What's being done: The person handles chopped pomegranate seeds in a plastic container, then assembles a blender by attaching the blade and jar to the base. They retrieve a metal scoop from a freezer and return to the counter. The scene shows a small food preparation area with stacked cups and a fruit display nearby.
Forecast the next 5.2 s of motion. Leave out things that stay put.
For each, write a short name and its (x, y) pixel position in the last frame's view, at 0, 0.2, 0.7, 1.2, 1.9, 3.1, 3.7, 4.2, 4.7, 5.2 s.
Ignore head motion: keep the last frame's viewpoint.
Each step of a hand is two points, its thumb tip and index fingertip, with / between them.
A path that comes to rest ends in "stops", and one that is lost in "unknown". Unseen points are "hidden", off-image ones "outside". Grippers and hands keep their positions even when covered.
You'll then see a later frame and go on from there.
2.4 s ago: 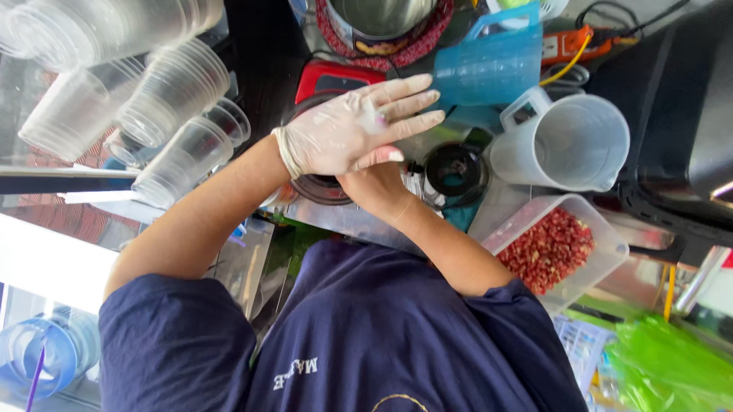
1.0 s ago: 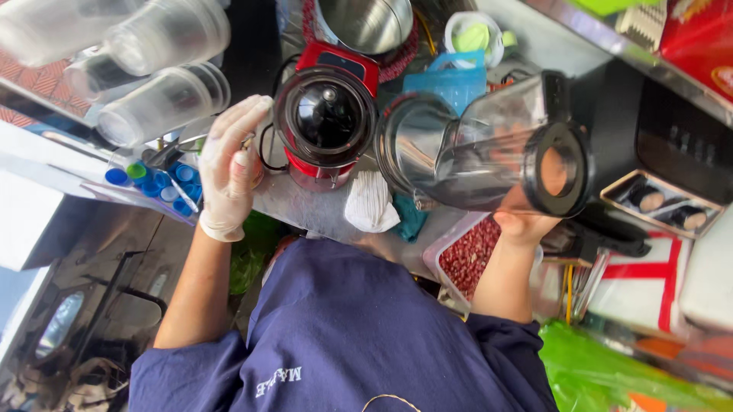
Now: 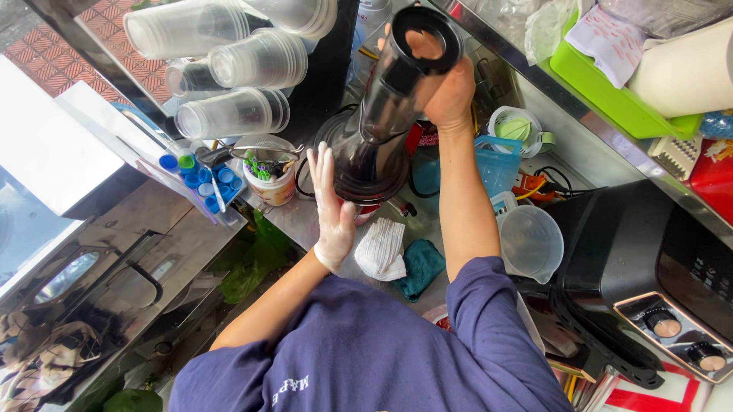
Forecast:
clear juicer feed jar with black lid: (395, 97) (395, 99) (381, 101) (383, 100) (373, 99) (391, 112) (383, 106) (400, 126) (380, 110) (360, 100)
left hand: (353, 200)/(327, 154) (356, 211)/(326, 163) (340, 204)/(312, 157) (356, 169)/(326, 122) (367, 185)/(342, 142) (286, 131)/(305, 92) (297, 137)/(312, 95) (312, 166)/(314, 112) (308, 150)/(321, 102) (311, 171)/(313, 125)
right hand: (456, 49)/(410, 29) (452, 47)/(410, 30) (393, 125)/(404, 74) (398, 112)/(382, 66) (358, 160)/(416, 90) (365, 158)/(388, 140) (360, 161)/(397, 122) (363, 150)/(436, 159) (368, 158)/(392, 111) (384, 149)/(360, 82)

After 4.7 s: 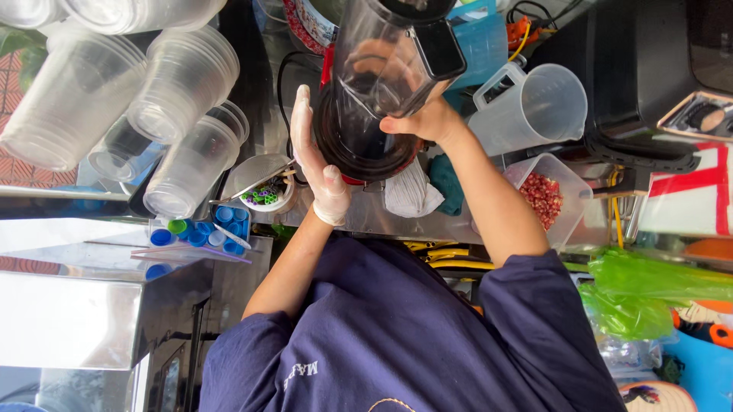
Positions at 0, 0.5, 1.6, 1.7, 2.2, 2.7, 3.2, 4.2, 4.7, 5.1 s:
clear juicer feed jar with black lid: (384, 74) (370, 85) outside (546, 3) (519, 2) (406, 61) (381, 72) (366, 74) (382, 89) (388, 93)
black juicer auger: hidden hidden (414, 121) (407, 117) (397, 119) hidden hidden hidden hidden hidden
left hand: (329, 167)/(299, 98) (345, 188)/(307, 132) (409, 58)/(397, 47) (397, 64)/(391, 64) (396, 71)/(394, 81) (308, 160)/(281, 111) (385, 149)/(337, 126) (369, 179)/(320, 155) (349, 206)/(305, 161) (352, 214)/(310, 157)
right hand: (380, 129)/(373, 56) (403, 114)/(332, 49) (519, 9)/outside (525, 30)/outside (502, 36)/outside (405, 105)/(381, 28) (415, 136)/(350, 59) (395, 124)/(350, 68) (375, 133)/(426, 48) (379, 135)/(428, 55)

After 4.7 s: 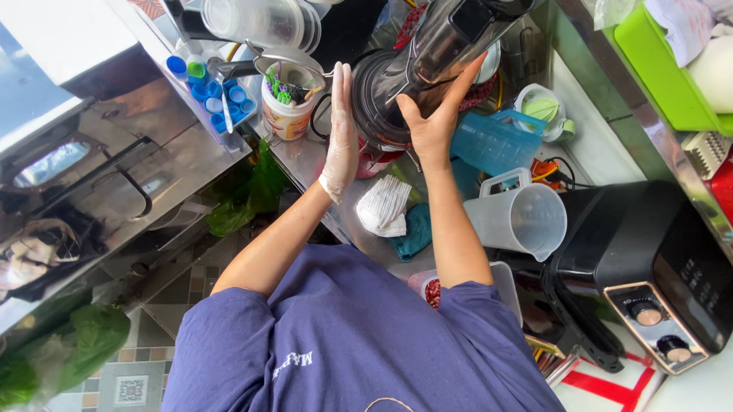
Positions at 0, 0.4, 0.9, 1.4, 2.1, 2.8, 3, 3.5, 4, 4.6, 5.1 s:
smoky transparent juicer cup: hidden hidden hidden hidden hidden hidden hidden (531, 86) (460, 267) (424, 230) (448, 253)
smoky transparent juicer cup: hidden hidden hidden hidden hidden hidden hidden (518, 99) (430, 222) (375, 210) (374, 229)
white cloth: (384, 207) (384, 207) (384, 207) (384, 207) (424, 234) (424, 227) stops
left hand: (340, 110)/(335, 66) (337, 113)/(341, 65) (336, 165)/(350, 134) (353, 223)/(378, 209) (412, 254)/(436, 238) (357, 218)/(362, 207) (367, 214)/(376, 202) (367, 235)/(393, 216) (392, 239)/(425, 167) (337, 227)/(379, 186) (322, 249)/(375, 198)
right hand: (399, 98)/(479, 59) (402, 94)/(477, 63) (436, 171)/(431, 171) (440, 180)/(447, 178) (465, 161)/(478, 144) (511, 36)/(522, 31) (498, 54)/(517, 41) (503, 109)/(591, 81) (427, 262)/(546, 287) (419, 248)/(444, 240) (458, 267)/(459, 271)

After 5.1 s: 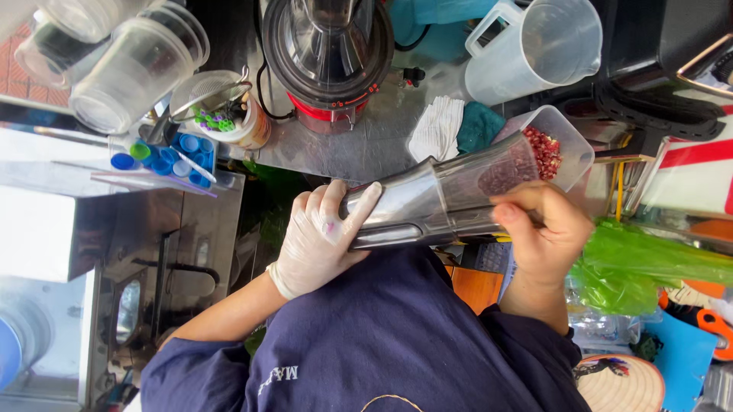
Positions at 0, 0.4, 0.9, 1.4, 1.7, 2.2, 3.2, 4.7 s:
red juicer base with bowl: (329, 89) (329, 89) (329, 89) (329, 89) (329, 89) (329, 89) (329, 89) (333, 67)
smoky transparent juicer cup: (481, 185) (603, 139) (435, 189) (335, 153) (341, 141) stops
smoky transparent juicer cup: (395, 208) (334, 200) (302, 271) (266, 281) (244, 275) (248, 253) (442, 154) (395, 100)
left hand: (363, 253)/(376, 187) (330, 272)/(317, 186) (289, 267)/(208, 284) (213, 272)/(178, 255) (258, 273)/(182, 237) (289, 274)/(175, 252) (342, 212)/(299, 188) (305, 109)/(288, 94)
right hand: (500, 200)/(503, 200) (613, 170)/(618, 173) (441, 197)/(455, 191) (312, 186)/(323, 184) (310, 174)/(324, 166) (316, 192)/(315, 161) (425, 184)/(438, 124) outside/(381, 2)

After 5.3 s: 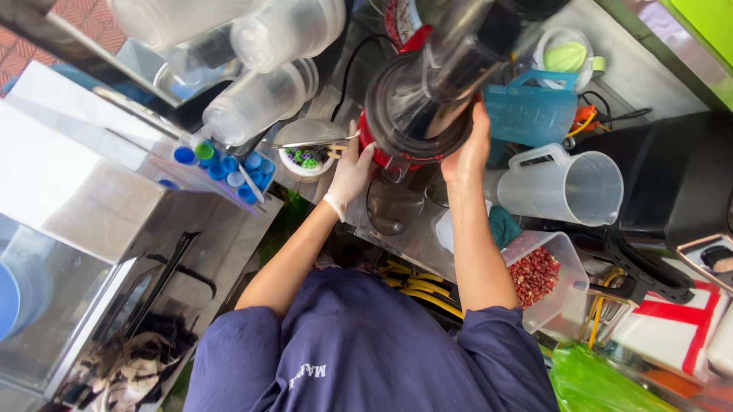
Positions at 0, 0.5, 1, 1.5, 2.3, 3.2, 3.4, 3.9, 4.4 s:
clear juicer feed jar with black lid: (447, 71) (468, 78) stops
red juicer base with bowl: (399, 137) (416, 127) stops
smoky transparent juicer cup: (394, 206) (394, 206) (375, 186) (391, 191) stops
smoky transparent juicer cup: (441, 189) (441, 189) (449, 173) (455, 174) (455, 174) (455, 174) (455, 174) hidden hidden
blue plastic pitcher: (529, 112) (529, 112) (529, 112) (529, 112) (547, 96) outside outside hidden hidden
clear plastic measuring pitcher: (561, 187) (561, 187) (561, 187) (561, 187) (561, 187) (570, 180) (591, 103) hidden hidden
left hand: (371, 145)/(352, 117) (380, 202)/(369, 161) (365, 217)/(376, 206) (389, 229)/(395, 212) (372, 288)/(376, 268) (352, 278)/(356, 257) (353, 280)/(357, 259) (319, 333)/(304, 319) outside
right hand: (483, 107)/(468, 91) (498, 149)/(513, 129) (422, 195)/(469, 178) (436, 215)/(454, 196) (540, 67)/(553, 61) (566, 189)/(594, 147) (599, 144)/(643, 108) outside outside

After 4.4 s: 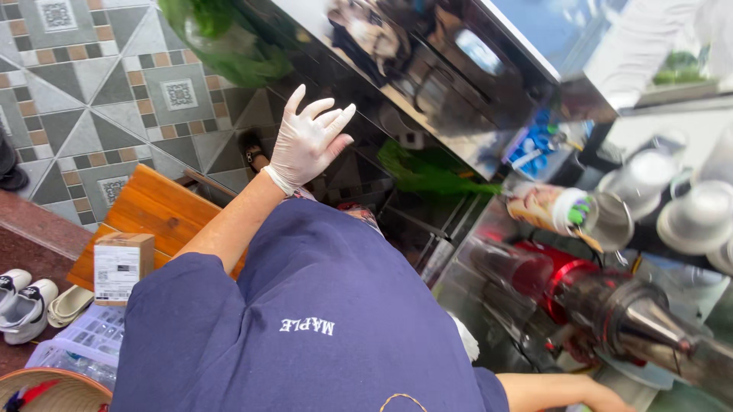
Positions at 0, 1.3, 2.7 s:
left hand: (348, 139)/(350, 104) outside unknown
right hand: (669, 327)/(657, 326) outside unknown

